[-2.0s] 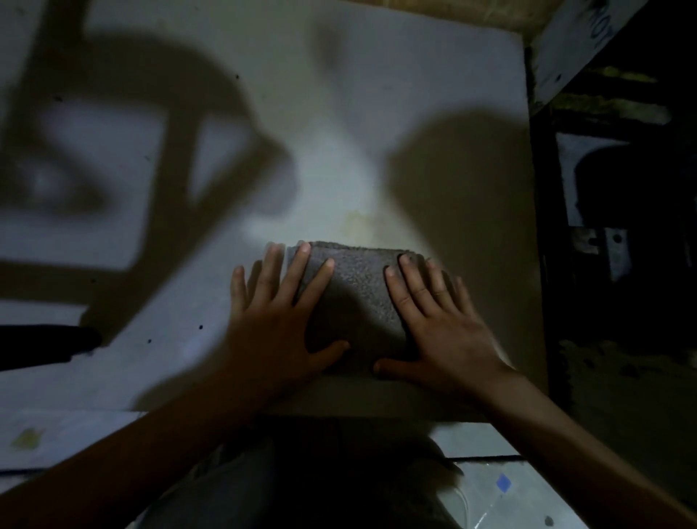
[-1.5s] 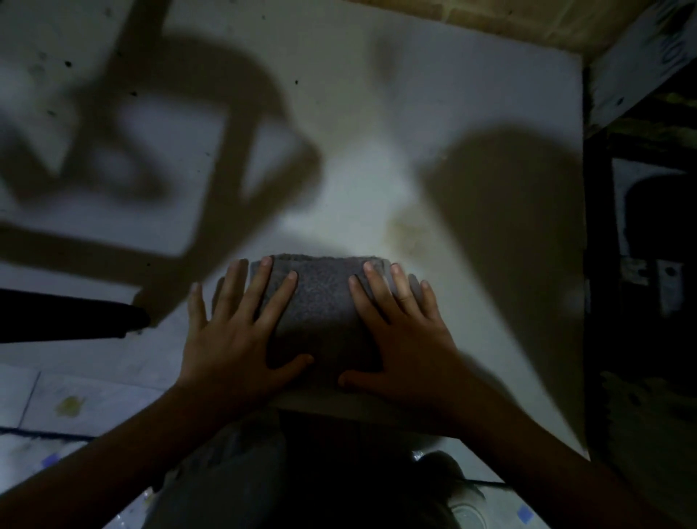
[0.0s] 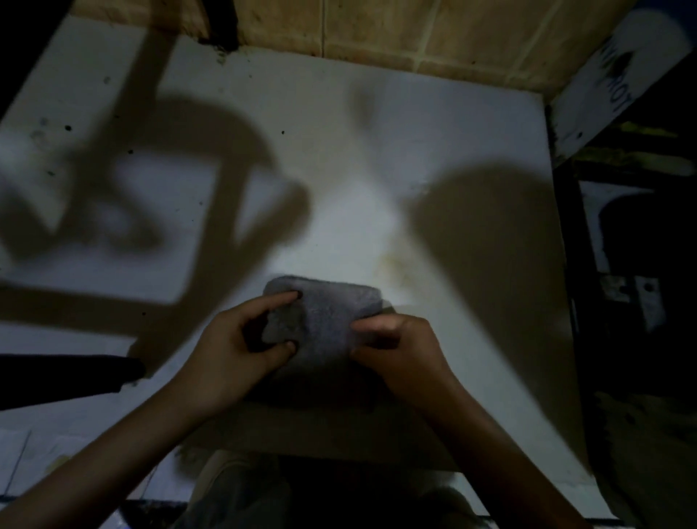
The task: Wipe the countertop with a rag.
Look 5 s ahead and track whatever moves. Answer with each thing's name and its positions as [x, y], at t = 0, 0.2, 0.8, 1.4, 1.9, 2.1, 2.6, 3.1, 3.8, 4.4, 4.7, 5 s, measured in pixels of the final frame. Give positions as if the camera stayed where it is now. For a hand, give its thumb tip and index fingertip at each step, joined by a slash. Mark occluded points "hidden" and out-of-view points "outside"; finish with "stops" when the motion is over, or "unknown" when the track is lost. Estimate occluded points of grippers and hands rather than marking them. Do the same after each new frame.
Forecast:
gray folded rag: [322, 336] [353, 294] [385, 248] [387, 285] [435, 313] [475, 374] hidden hidden hidden hidden hidden hidden
left hand: [300, 348]/[307, 293] [336, 304]/[334, 249] [359, 256]/[364, 206] [357, 286]/[354, 230] [379, 321]/[376, 239] [387, 383]/[389, 258] unknown
right hand: [348, 352]/[345, 329] [371, 311]/[381, 269] [412, 268]/[420, 222] [428, 310]/[424, 244] [509, 366]/[497, 247] [605, 478]/[567, 279] unknown

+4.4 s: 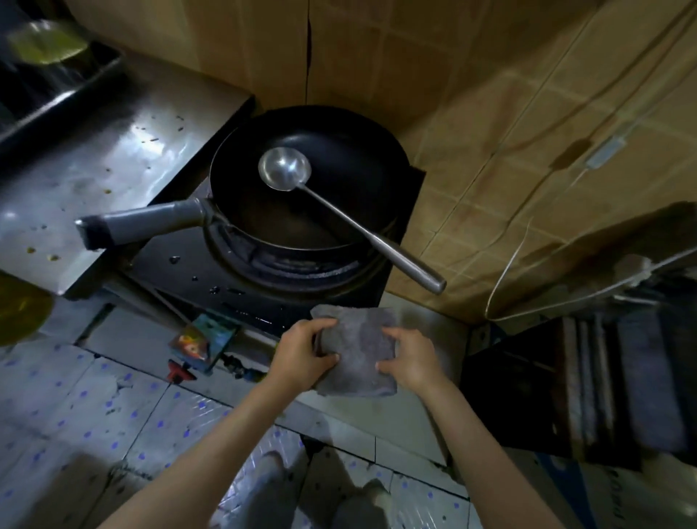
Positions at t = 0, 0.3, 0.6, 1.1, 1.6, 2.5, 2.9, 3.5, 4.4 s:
gray folded rag: [354, 350] [337, 332] [326, 339] [316, 340] [294, 333] [228, 320] [179, 297] [143, 261] [92, 227]
left hand: [338, 355]/[334, 318] [327, 344]/[313, 309] [321, 352]/[304, 318] [305, 354]/[289, 318] [283, 345]/[270, 307] [207, 328]/[209, 292] [155, 301]/[161, 278] [126, 270]/[137, 237] [67, 223]/[86, 195]
right hand: [375, 366]/[378, 332] [364, 327]/[359, 308] [338, 344]/[337, 304] [320, 356]/[324, 307] [298, 353]/[311, 305] [226, 335]/[254, 297] [178, 308]/[213, 275] [145, 274]/[178, 244] [98, 239]/[128, 210]

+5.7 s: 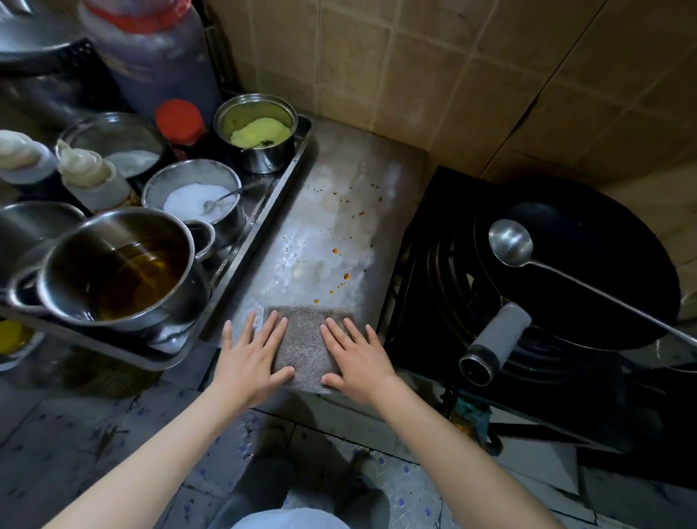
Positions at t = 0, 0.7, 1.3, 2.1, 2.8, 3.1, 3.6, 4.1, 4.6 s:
gray folded rag: [306, 348] [304, 336] [296, 318] [311, 274] [320, 242] [325, 230] [334, 206] [338, 192] [344, 174]
left hand: [296, 363]/[284, 312] [295, 347]/[279, 300] [290, 330]/[282, 282] [304, 283]/[298, 238] [313, 250]/[306, 209] [319, 237]/[309, 199] [328, 213]/[316, 177] [332, 199]/[318, 165] [341, 181]/[327, 149]
right hand: [320, 373]/[323, 320] [312, 362]/[321, 308] [303, 343]/[320, 293] [314, 293]/[332, 249] [325, 259]/[337, 219] [331, 244]/[341, 206] [341, 220]/[348, 184] [346, 204]/[348, 169] [354, 186]/[355, 153]

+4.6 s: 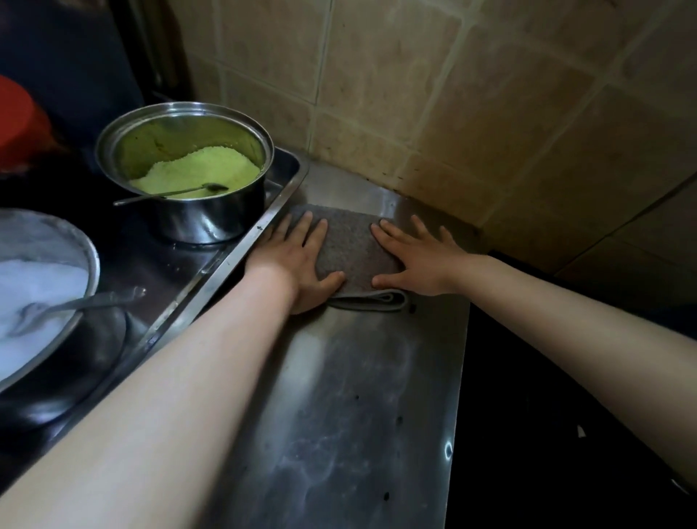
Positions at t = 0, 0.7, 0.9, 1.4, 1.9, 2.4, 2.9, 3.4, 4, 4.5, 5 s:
gray folded rag: [351, 254] [381, 225] [398, 227] [427, 235] [420, 254] [402, 283] [385, 335] [361, 409] outside outside outside
left hand: [344, 267]/[324, 210] [374, 237]/[363, 188] [387, 237]/[380, 189] [417, 245]/[414, 198] [409, 268]/[408, 216] [392, 297]/[391, 238] [371, 352]/[372, 280] [349, 429]/[351, 338] outside/[284, 429] outside/[219, 510] outside/[225, 521]
right hand: [367, 277]/[371, 221] [390, 251]/[402, 204] [403, 255]/[417, 205] [429, 267]/[451, 217] [423, 290]/[452, 238] [407, 320]/[442, 260] [387, 380]/[431, 307] [369, 452]/[419, 363] outside/[373, 463] outside outside

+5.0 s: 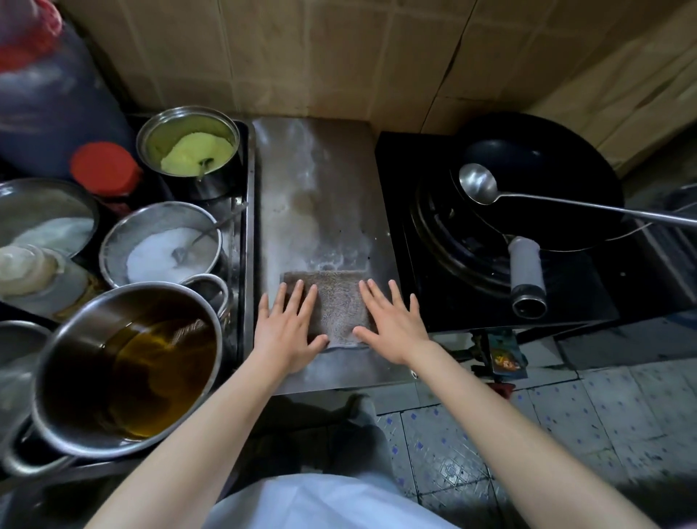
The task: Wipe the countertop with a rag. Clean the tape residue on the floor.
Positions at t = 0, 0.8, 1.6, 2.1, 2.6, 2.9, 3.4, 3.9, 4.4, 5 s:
gray folded rag: [333, 308] [317, 309] hidden hidden hidden hidden hidden hidden hidden hidden
left hand: [330, 328]/[313, 278] [394, 347]/[395, 325] [631, 447]/[629, 427] outside outside outside outside [604, 426]/[610, 428] [590, 432]/[594, 430] [588, 434]/[590, 431]
right hand: [353, 324]/[362, 278] [440, 357]/[459, 336] [666, 510]/[675, 507] outside outside outside outside [617, 464]/[619, 460] [602, 451]/[607, 449] [600, 456]/[603, 458]

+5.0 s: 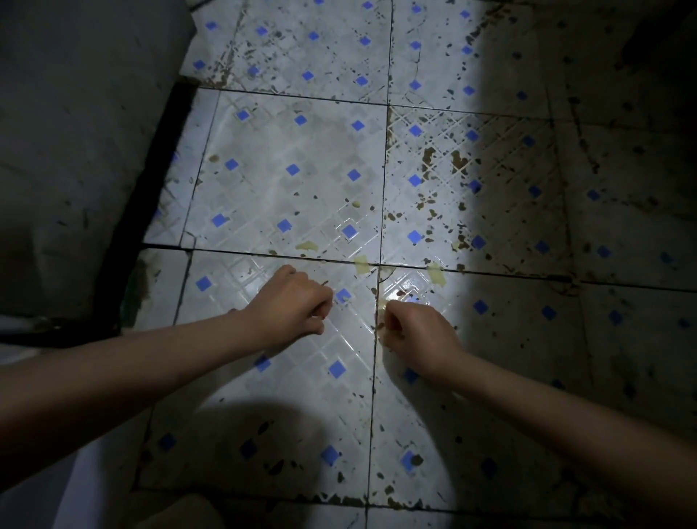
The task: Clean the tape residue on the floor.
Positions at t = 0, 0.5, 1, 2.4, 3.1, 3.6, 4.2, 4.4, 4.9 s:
small yellowish tape scrap: [381, 327] [384, 302] hidden hidden hidden hidden hidden hidden hidden
left hand: [329, 322]/[325, 311] [348, 299]/[345, 287] [349, 286]/[343, 293] [334, 291]/[320, 298] [320, 297]/[311, 286] [312, 293]/[308, 275] [322, 279]/[314, 277] [317, 279]/[315, 274] [321, 283]/[314, 271]
right hand: [386, 326]/[390, 330] [383, 303]/[384, 291] [384, 297]/[382, 297] [401, 292]/[408, 293] [430, 276]/[435, 279] [401, 285]/[400, 295] [387, 279]/[389, 294] [389, 283]/[381, 292] [388, 290]/[380, 299]

